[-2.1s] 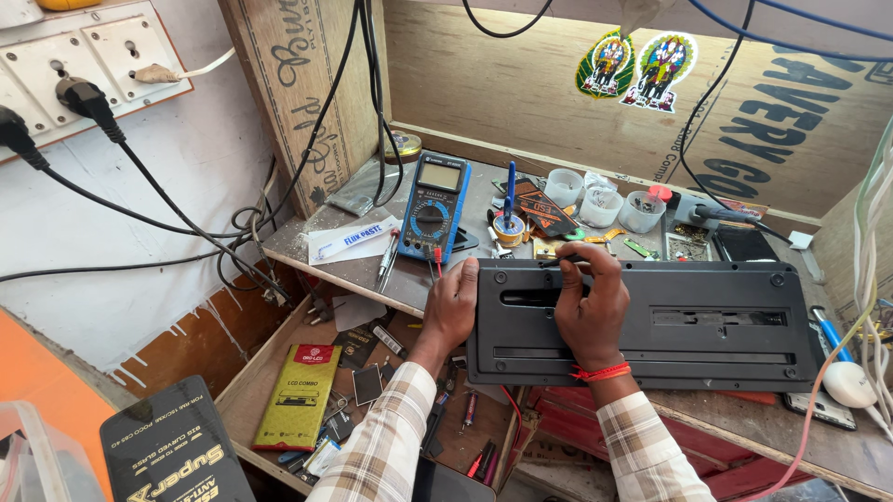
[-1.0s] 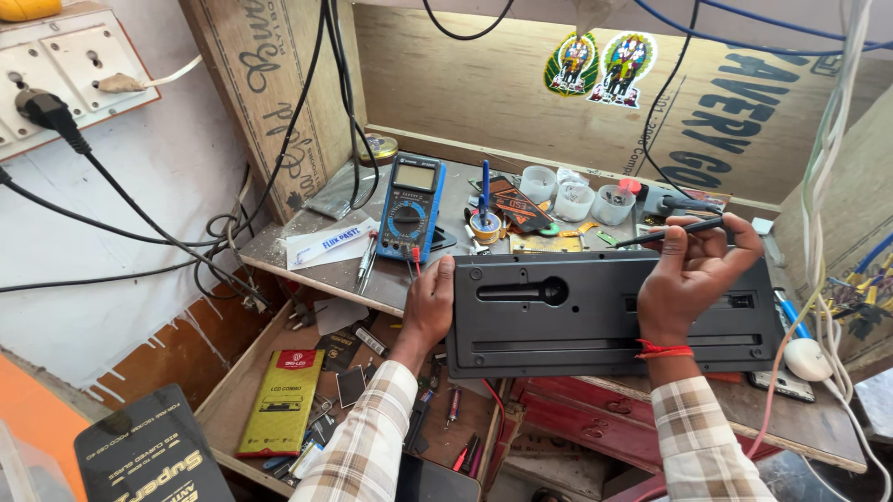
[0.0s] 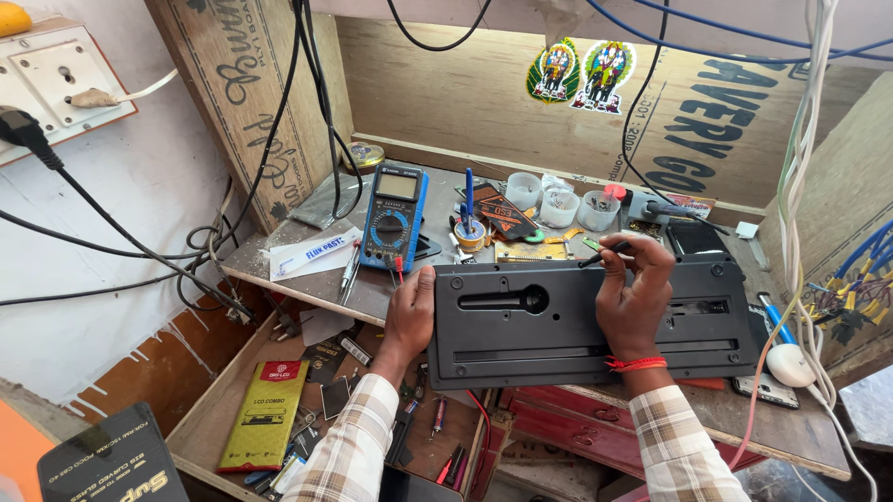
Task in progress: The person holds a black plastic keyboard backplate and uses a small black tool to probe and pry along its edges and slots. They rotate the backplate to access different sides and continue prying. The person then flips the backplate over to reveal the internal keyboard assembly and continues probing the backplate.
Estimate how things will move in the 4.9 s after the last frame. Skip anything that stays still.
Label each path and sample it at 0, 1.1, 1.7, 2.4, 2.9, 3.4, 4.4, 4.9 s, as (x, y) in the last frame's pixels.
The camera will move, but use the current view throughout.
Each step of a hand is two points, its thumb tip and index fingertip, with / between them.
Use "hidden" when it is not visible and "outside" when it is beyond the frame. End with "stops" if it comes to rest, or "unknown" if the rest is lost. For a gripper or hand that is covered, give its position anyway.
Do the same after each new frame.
right hand: (605, 248)/(632, 242) (591, 247)/(627, 241) (594, 256)/(621, 262) (592, 256)/(615, 253) (584, 259)/(607, 251) (591, 257)/(606, 248) (596, 253)/(612, 252) (599, 255)/(617, 251)

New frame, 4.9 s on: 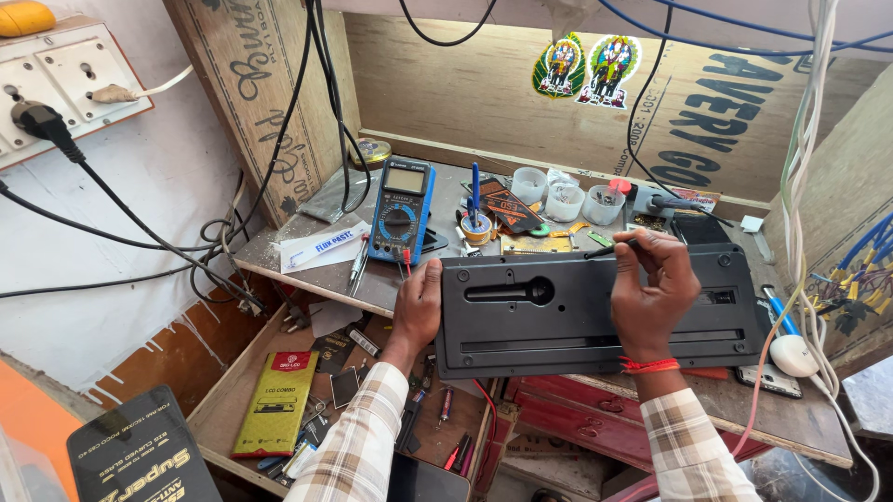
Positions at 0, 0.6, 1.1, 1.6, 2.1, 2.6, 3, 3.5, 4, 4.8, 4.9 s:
right hand: (615, 241)/(633, 237) (608, 245)/(630, 240) (612, 245)/(636, 239) (619, 245)/(641, 238) (610, 245)/(629, 240) (607, 241)/(627, 240) (624, 237)/(640, 233) (614, 241)/(641, 252) (613, 241)/(645, 263) (633, 238)/(636, 232) (620, 243)/(631, 239)

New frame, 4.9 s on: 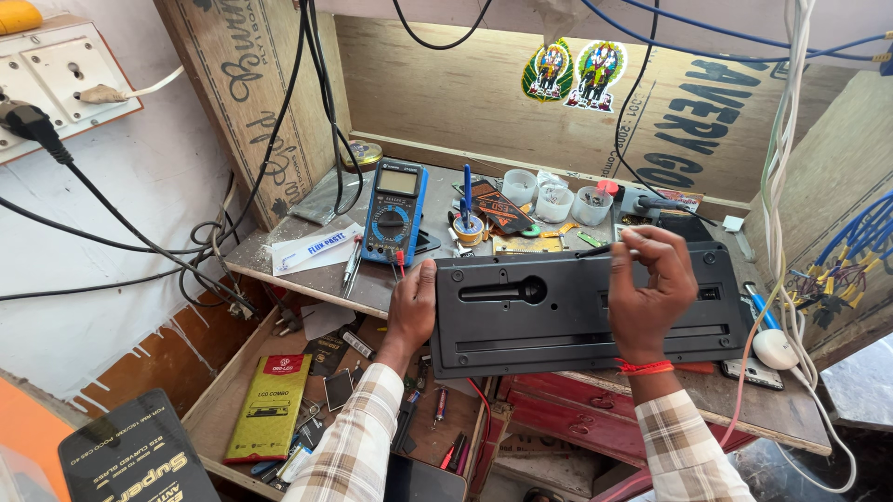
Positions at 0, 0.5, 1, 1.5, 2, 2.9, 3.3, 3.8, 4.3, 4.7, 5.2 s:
small black screwdriver tool: (607, 248) (612, 245) (612, 251) (610, 251) (615, 249) (615, 251) (609, 253) (607, 251) (612, 252) (677, 245) (719, 247)
right hand: (615, 241)/(625, 238) (606, 242)/(628, 238) (602, 250)/(619, 239) (607, 250)/(627, 233) (625, 248)/(637, 238) (622, 248)/(632, 241) (614, 250)/(618, 243) (611, 249)/(629, 239) (624, 251)/(630, 241) (688, 243)/(699, 241) (741, 243)/(749, 241)

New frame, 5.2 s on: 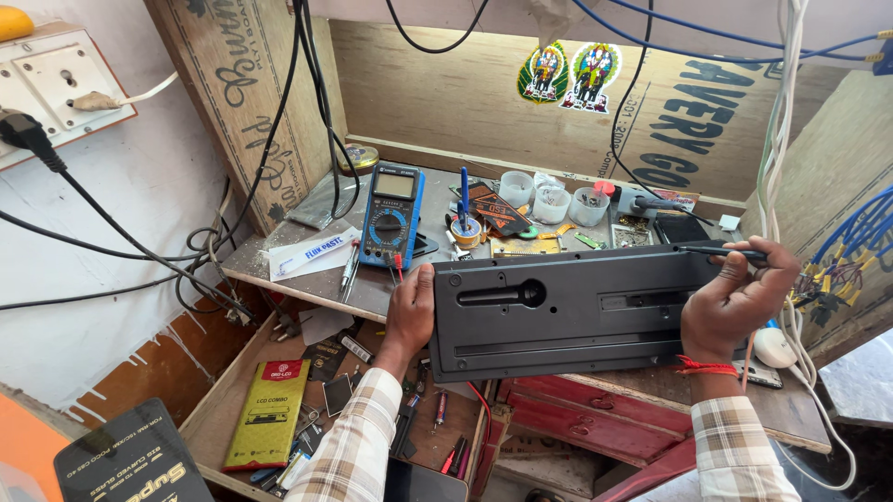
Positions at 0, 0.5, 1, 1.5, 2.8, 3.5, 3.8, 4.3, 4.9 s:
small black screwdriver tool: (720, 251) (719, 250) (717, 245) (705, 244) (697, 248) (692, 246) stops
right hand: (741, 246)/(750, 244) (737, 245)/(744, 244) (738, 241)/(739, 225) (704, 233)/(724, 231) (712, 242)/(726, 233) (702, 237)/(710, 230) (707, 239)/(727, 233) (694, 240)/(713, 237) (699, 242)/(711, 240)

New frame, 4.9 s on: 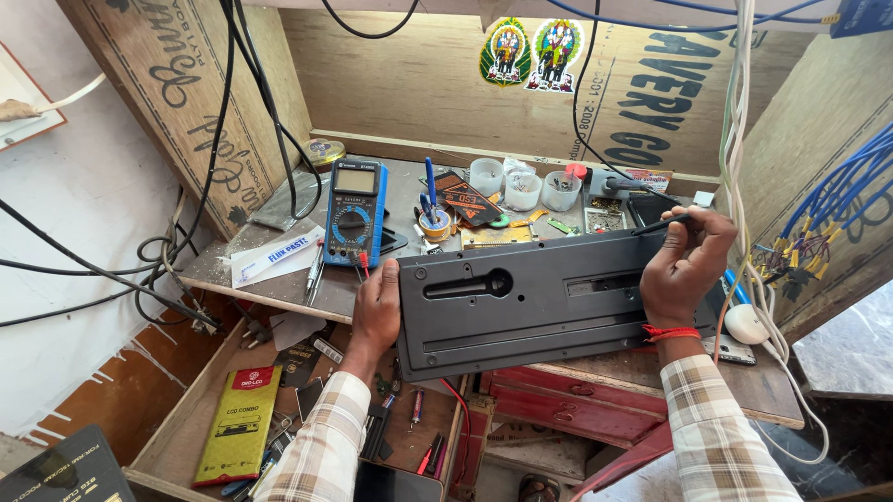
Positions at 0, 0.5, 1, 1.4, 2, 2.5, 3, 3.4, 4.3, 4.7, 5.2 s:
right hand: (674, 217)/(687, 214) (679, 212)/(693, 216) (676, 212)/(698, 215) (681, 212)/(705, 219) (666, 218)/(676, 223) (678, 226)/(693, 223) (674, 226)/(693, 224) (675, 222)/(690, 221) (672, 215)/(689, 212) stops

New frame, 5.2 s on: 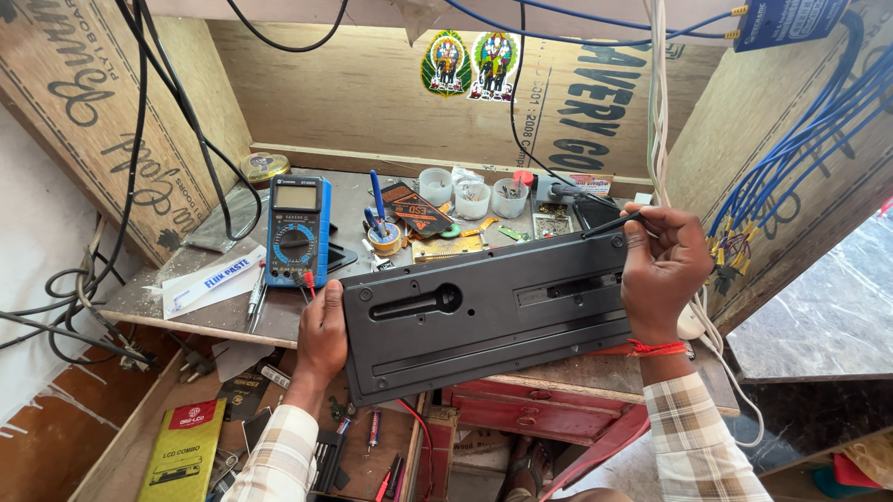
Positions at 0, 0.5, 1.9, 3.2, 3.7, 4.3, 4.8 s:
small black screwdriver tool: (613, 223) (609, 227) (618, 233) (620, 244) (475, 338) (401, 450) (418, 425)
left hand: (332, 281)/(352, 306) (330, 282)/(352, 306) (327, 281)/(347, 305) (325, 281)/(347, 303) (328, 277)/(349, 293) stops
right hand: (626, 220)/(647, 211) (621, 219)/(641, 221) (635, 231)/(653, 221) (639, 247)/(674, 246) (502, 346)/(525, 334) (398, 451)/(407, 442) (416, 429)/(426, 421)

